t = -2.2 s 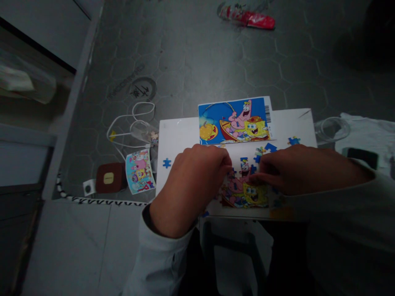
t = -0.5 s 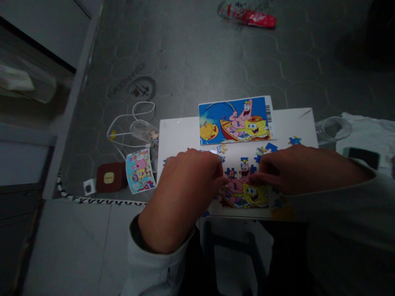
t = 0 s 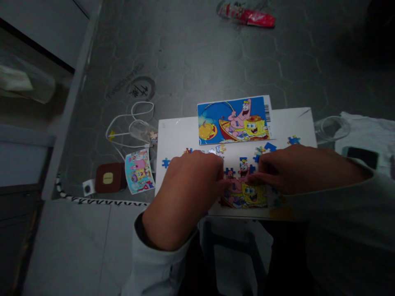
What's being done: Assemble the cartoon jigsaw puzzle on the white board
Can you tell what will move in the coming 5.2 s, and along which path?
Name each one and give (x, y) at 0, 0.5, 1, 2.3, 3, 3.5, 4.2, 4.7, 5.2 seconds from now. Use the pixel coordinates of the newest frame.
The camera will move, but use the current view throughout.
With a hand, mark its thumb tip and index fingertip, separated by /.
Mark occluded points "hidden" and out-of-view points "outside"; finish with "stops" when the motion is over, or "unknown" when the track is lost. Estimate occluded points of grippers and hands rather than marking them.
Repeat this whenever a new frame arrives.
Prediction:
left hand: (222, 177)/(211, 181) (207, 166)/(201, 170) (206, 165)/(203, 167) (207, 163)/(204, 165) (202, 162)/(202, 160) (202, 162)/(203, 165) (199, 163)/(203, 165) (202, 161)/(202, 164) (199, 165)/(203, 161)

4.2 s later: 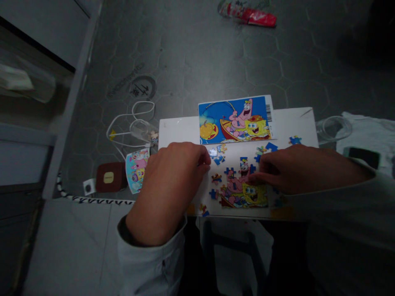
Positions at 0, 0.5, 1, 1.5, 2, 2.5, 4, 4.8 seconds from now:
blue jigsaw piece: hidden hidden (205, 162) (208, 165) (210, 166) (210, 166) (210, 169) (210, 169)

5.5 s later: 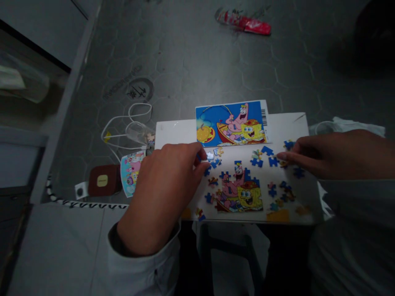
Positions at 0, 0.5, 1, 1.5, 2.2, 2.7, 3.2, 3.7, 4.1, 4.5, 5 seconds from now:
dark blue patterned jigsaw piece: hidden hidden hidden (264, 178) (266, 176) (269, 177) (240, 165) (238, 166) (235, 174) (235, 176) (234, 177)
left hand: (198, 162)/(199, 163) (201, 162)/(200, 163) (201, 163)/(200, 163) (200, 164)/(200, 162) (201, 164)/(201, 162) (202, 163)/(201, 162) (219, 173)/(220, 174) (220, 167)/(229, 168) (220, 164)/(222, 170) (225, 170)/(222, 178) (224, 170)/(219, 179)
right hand: (273, 154)/(295, 165) (280, 155)/(303, 162) (280, 187)/(282, 182) (273, 183)/(270, 173) (268, 179)/(269, 175) (270, 177)/(271, 179) (248, 154)/(241, 164) (241, 168)/(243, 173) (245, 177)/(248, 176) (244, 178)/(251, 177) (243, 178)/(252, 178)

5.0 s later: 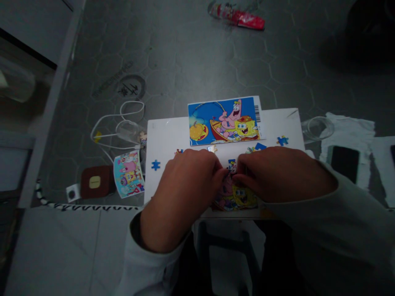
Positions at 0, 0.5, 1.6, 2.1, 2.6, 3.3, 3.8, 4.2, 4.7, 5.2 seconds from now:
left hand: (218, 168)/(213, 177) (219, 170)/(211, 179) (194, 168)/(188, 175) (201, 178)/(192, 184) (201, 171)/(191, 178) (196, 173)/(191, 175) (198, 168)/(191, 174) (199, 167)/(193, 172) stops
right hand: (237, 175)/(246, 175) (237, 175)/(245, 175) (260, 160)/(279, 168) unknown

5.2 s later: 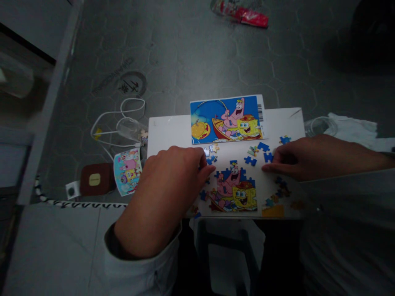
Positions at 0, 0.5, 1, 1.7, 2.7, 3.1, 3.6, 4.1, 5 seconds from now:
left hand: (203, 164)/(196, 170) (204, 165)/(196, 171) (205, 164)/(197, 170) (205, 165)/(197, 170) (205, 163)/(198, 168) (201, 170)/(200, 165) (200, 175)/(204, 172) (200, 178)/(205, 172) (198, 173)/(204, 168)

